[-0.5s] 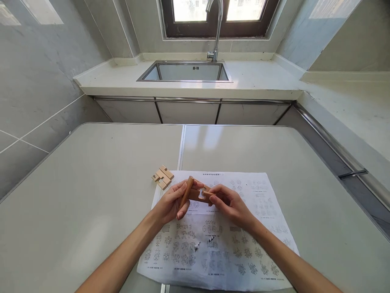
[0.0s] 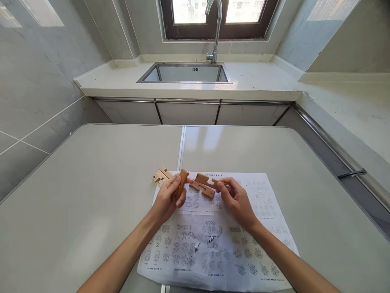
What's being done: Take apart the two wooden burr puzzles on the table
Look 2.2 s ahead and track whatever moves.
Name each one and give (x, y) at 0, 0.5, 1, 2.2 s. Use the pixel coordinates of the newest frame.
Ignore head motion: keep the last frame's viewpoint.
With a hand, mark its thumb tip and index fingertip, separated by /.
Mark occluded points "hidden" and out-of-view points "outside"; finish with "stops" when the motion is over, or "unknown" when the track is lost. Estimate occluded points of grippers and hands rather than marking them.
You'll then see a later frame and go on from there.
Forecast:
dark wooden slotted puzzle piece: (180, 183) (200, 198) (204, 205) (196, 200)
dark wooden C-notched puzzle piece: (207, 181) (208, 180) (206, 182) (194, 182)
left hand: (181, 175)/(190, 180) (198, 201)/(209, 197) (204, 205)/(207, 201) (203, 200)/(198, 179)
right hand: (219, 183)/(217, 187) (218, 184)/(216, 184) (217, 187)/(213, 182) (215, 191)/(210, 185)

